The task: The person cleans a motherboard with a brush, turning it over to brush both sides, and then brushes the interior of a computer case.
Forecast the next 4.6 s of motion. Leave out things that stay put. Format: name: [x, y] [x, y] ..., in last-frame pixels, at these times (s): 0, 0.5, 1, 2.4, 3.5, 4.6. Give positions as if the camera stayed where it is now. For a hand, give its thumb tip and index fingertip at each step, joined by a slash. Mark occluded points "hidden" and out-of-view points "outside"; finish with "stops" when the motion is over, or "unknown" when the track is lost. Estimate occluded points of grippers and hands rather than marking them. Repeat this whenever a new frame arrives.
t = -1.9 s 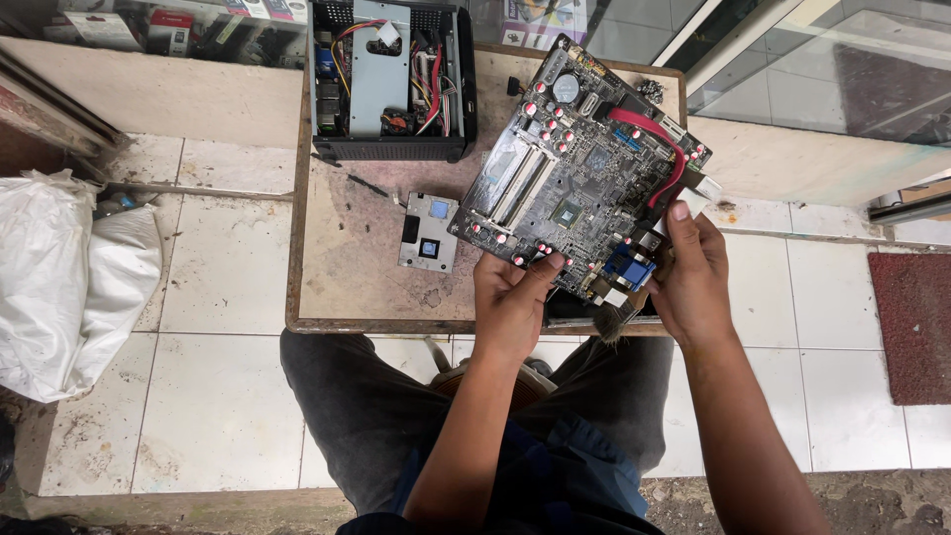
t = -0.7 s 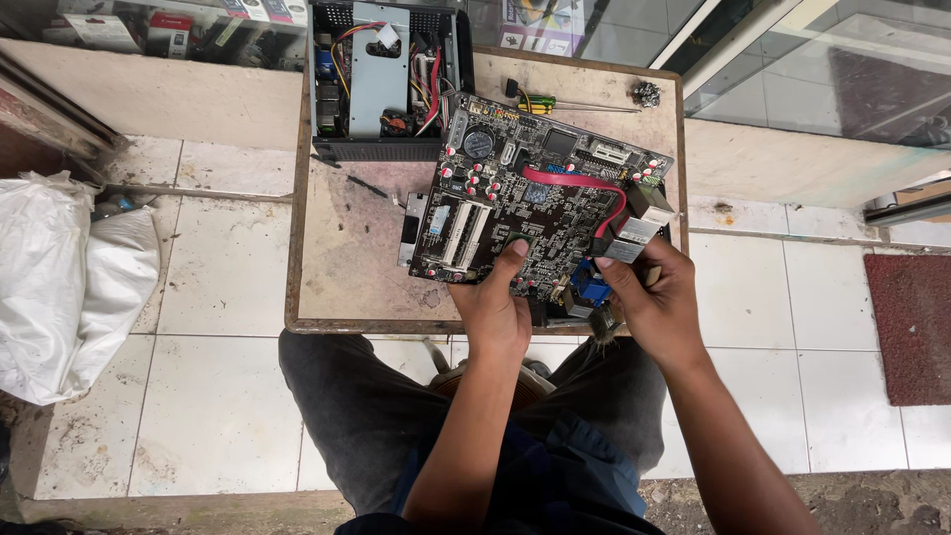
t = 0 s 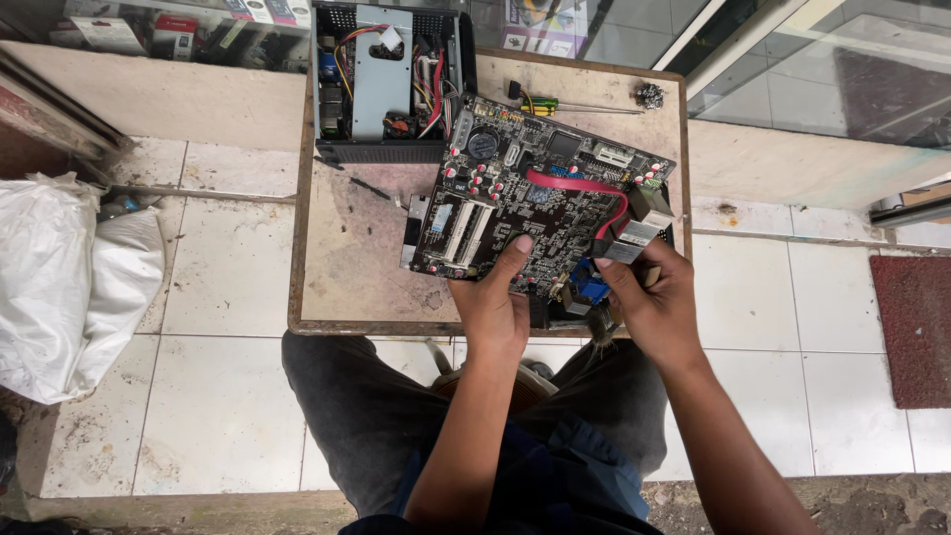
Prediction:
motherboard with red cable: [538, 202] [539, 206] [552, 193] [559, 179] [619, 184] [620, 183]
wooden-handled paintbrush: [609, 318] [610, 317] [606, 308] [700, 290] [647, 304] [660, 304]
left hand: [534, 235]/[487, 210] [525, 231]/[482, 213] [518, 226]/[494, 231] [509, 280]/[506, 264] [569, 273]/[512, 192] [556, 267]/[505, 202]
right hand: [600, 257]/[599, 259] [601, 261]/[600, 266] [606, 254]/[603, 256] [899, 320]/[813, 309] [680, 229]/[672, 234] [653, 260]/[657, 257]

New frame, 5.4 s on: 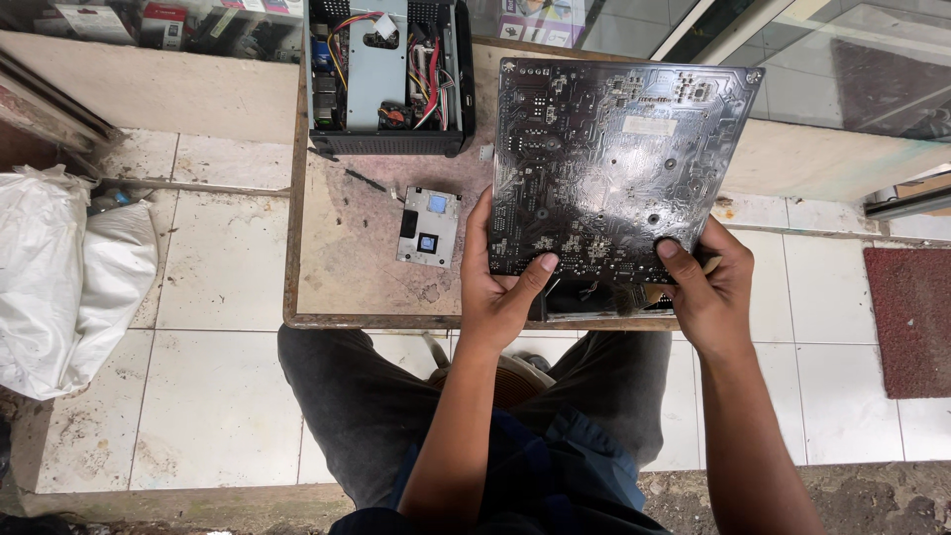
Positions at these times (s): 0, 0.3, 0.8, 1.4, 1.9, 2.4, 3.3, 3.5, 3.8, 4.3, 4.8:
motherboard with red cable: [612, 168] [607, 166] [609, 166] [616, 164] [539, 196] [525, 187] [503, 184] [506, 186] [507, 189] [503, 199] [500, 197]
wooden-handled paintbrush: [654, 296] [649, 294] [650, 294] [661, 304] [670, 313] [672, 300] [689, 305] [686, 288] [658, 278] [607, 276] [638, 277]
left hand: [542, 257]/[485, 183] [541, 255]/[482, 184] [543, 257]/[489, 187] [562, 237]/[506, 179] [584, 257]/[533, 201] [532, 229]/[504, 201] [502, 245]/[462, 219] [503, 248]/[457, 221] [497, 265]/[443, 237] [504, 273]/[427, 241] [506, 273]/[478, 255]
right hand: [659, 242]/[654, 241] [652, 239]/[647, 226] [651, 241]/[645, 225] [667, 237]/[661, 229] [567, 283]/[564, 263] [648, 261]/[638, 237] [616, 271]/[612, 247] [604, 265]/[601, 255] [629, 254]/[633, 242] [566, 235]/[575, 176] [553, 264]/[531, 197]

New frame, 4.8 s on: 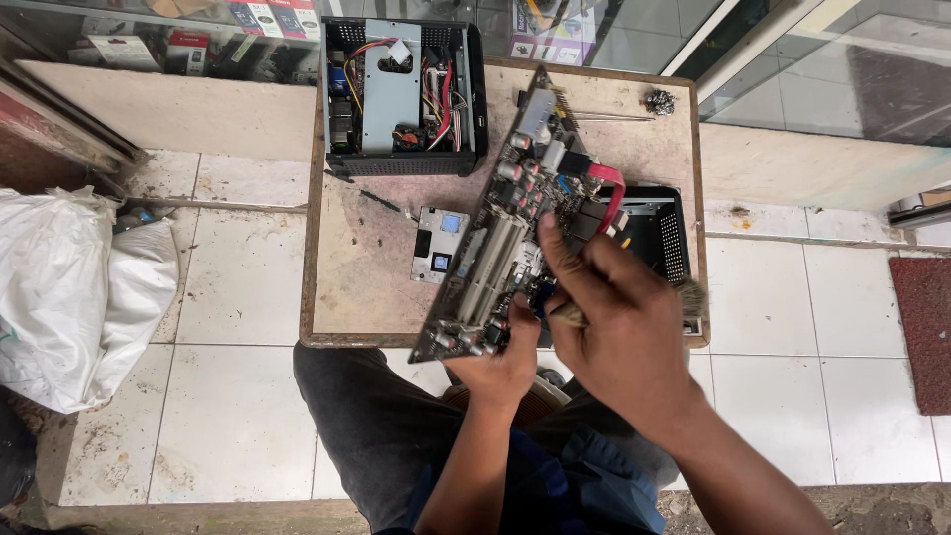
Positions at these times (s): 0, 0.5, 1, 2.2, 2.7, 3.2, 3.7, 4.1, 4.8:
motherboard with red cable: [513, 220] [499, 203] [595, 204] [558, 240] [516, 245] [513, 246] [521, 248] [524, 249] [528, 244]
wooden-handled paintbrush: [654, 302] [662, 285] [686, 258] [666, 260] [697, 261] [859, 194] [719, 192] [720, 189] [655, 155]
yellow and black screwdriver: hidden hidden hidden hidden hidden [716, 132] [625, 149] [624, 157] [645, 167]
left hand: [519, 296]/[490, 278] [489, 278]/[469, 268] [636, 331]/[585, 241] [540, 287]/[514, 277] [520, 302]/[491, 288] [518, 293]/[527, 335] [525, 292]/[504, 274] [529, 292]/[510, 273] [536, 289]/[547, 291]
right hand: [567, 288]/[544, 222] [618, 261]/[636, 213] [632, 246]/[637, 238] [657, 257]/[667, 230] [604, 254]/[589, 224] [711, 164]/[726, 136] [634, 162]/[634, 136] [631, 169]/[628, 138] [626, 150]/[631, 141]

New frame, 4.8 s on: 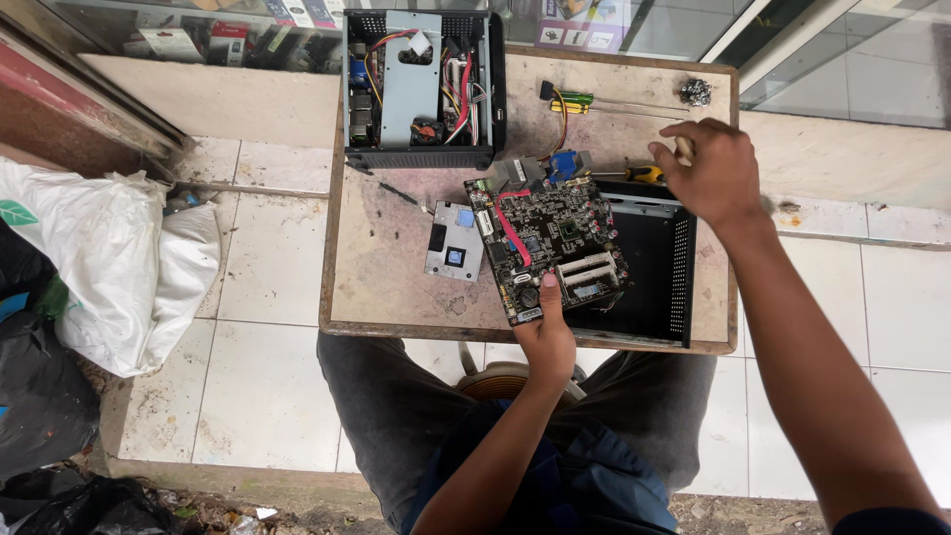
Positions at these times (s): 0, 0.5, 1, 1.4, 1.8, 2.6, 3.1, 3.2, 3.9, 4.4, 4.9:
motherboard with red cable: [545, 242] [561, 233] [558, 238] [568, 256] [568, 250] [562, 251] [563, 254] [561, 257] [570, 270] [576, 264] [564, 235]
wooden-handled paintbrush: [687, 150] [724, 248] [727, 246] stops
left hand: [551, 288]/[564, 291] [555, 273]/[541, 252] [539, 306]/[524, 291] [543, 312]/[522, 287] [546, 305]/[526, 281] [541, 314]/[522, 291] [542, 316]/[522, 292] [540, 318]/[520, 295] [533, 326]/[528, 295] [533, 322]/[530, 300] [539, 291]/[521, 275]
right hand: [656, 144]/[662, 135] [631, 208]/[631, 186] [649, 218]/[640, 188] [656, 216]/[654, 192] [666, 211]/[655, 187] [667, 210]/[654, 190] [663, 211]/[652, 190] [667, 211]/[655, 193] [625, 204]/[641, 181] [630, 209]/[641, 172] [655, 214]/[645, 189]

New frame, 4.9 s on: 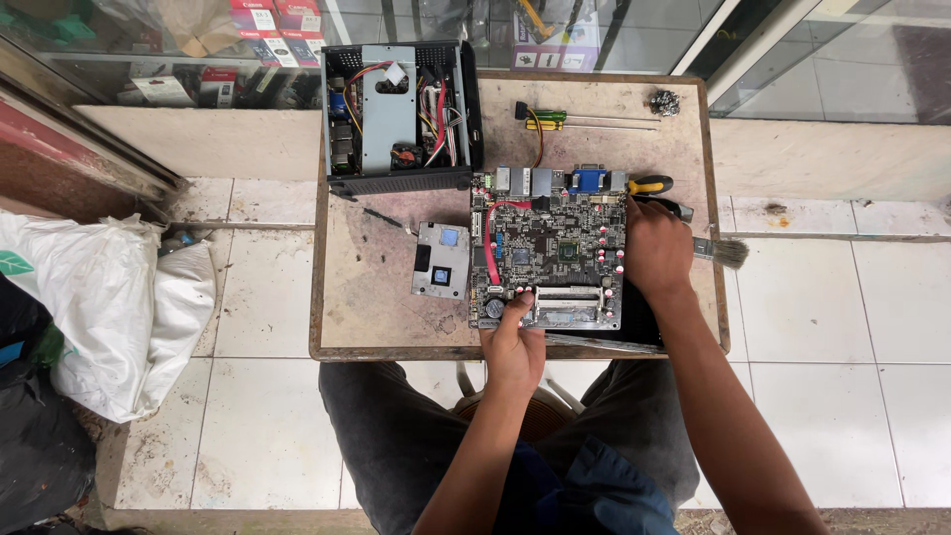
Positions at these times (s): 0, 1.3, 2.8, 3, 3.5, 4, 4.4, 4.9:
motherboard with red cable: [547, 250] [584, 237] [430, 186] [440, 164] [479, 255] [568, 208] [568, 193] [569, 196]
wooden-handled paintbrush: [710, 250] [704, 358] [711, 390] [696, 383] [783, 389] [863, 420] [818, 414] [783, 401]
empty black computer case shell: [636, 305] [636, 305] [602, 269] [598, 267] [732, 242] [887, 250] [779, 267] [745, 255]
left hand: [526, 306]/[507, 292] [548, 334]/[562, 274] [434, 257]/[433, 252] [425, 221]/[440, 209] [491, 284]/[525, 272] [586, 257]/[614, 235] [578, 228]/[602, 214] [562, 250]/[605, 224]
right hand: [634, 223]/[622, 200] [557, 341]/[572, 288] [657, 299]/[676, 287] [664, 301]/[667, 312] [795, 318]/[807, 335] [907, 351]/[918, 359] [834, 347]/[856, 371] [795, 334]/[824, 356]

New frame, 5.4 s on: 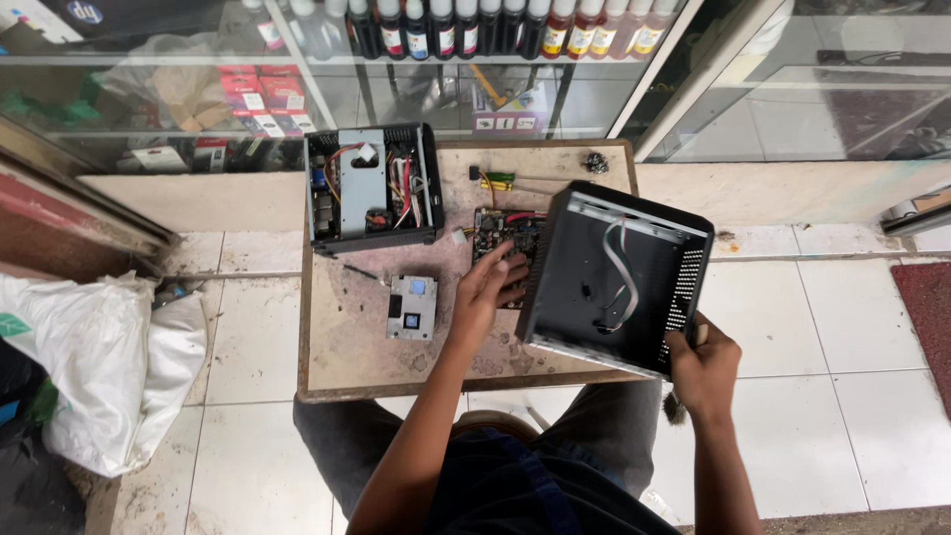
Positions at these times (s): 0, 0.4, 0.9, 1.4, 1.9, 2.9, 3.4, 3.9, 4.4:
wooden-handled paintbrush: [678, 398] [670, 332] [634, 290] [489, 252] [476, 263] [482, 238] [474, 245] [564, 227] [537, 244]
empty black computer case shell: [617, 279] [569, 272] [511, 260] [511, 269] [506, 263] [498, 252] [502, 250] [500, 248] [485, 246]
left hand: [502, 269]/[509, 242] [490, 246]/[482, 203] [436, 225]/[440, 225] [437, 240]/[431, 235] [434, 229]/[437, 225] [431, 216]/[437, 216] [438, 217]/[429, 209] [431, 217]/[429, 205] [419, 212]/[411, 195]
right hand: [671, 337]/[671, 346] [646, 322]/[646, 314] [732, 263]/[680, 241] [482, 257]/[483, 264] [463, 247]/[475, 280] [487, 236]/[478, 259] [474, 245]/[467, 250] [550, 220]/[555, 234] [529, 238]/[537, 247]

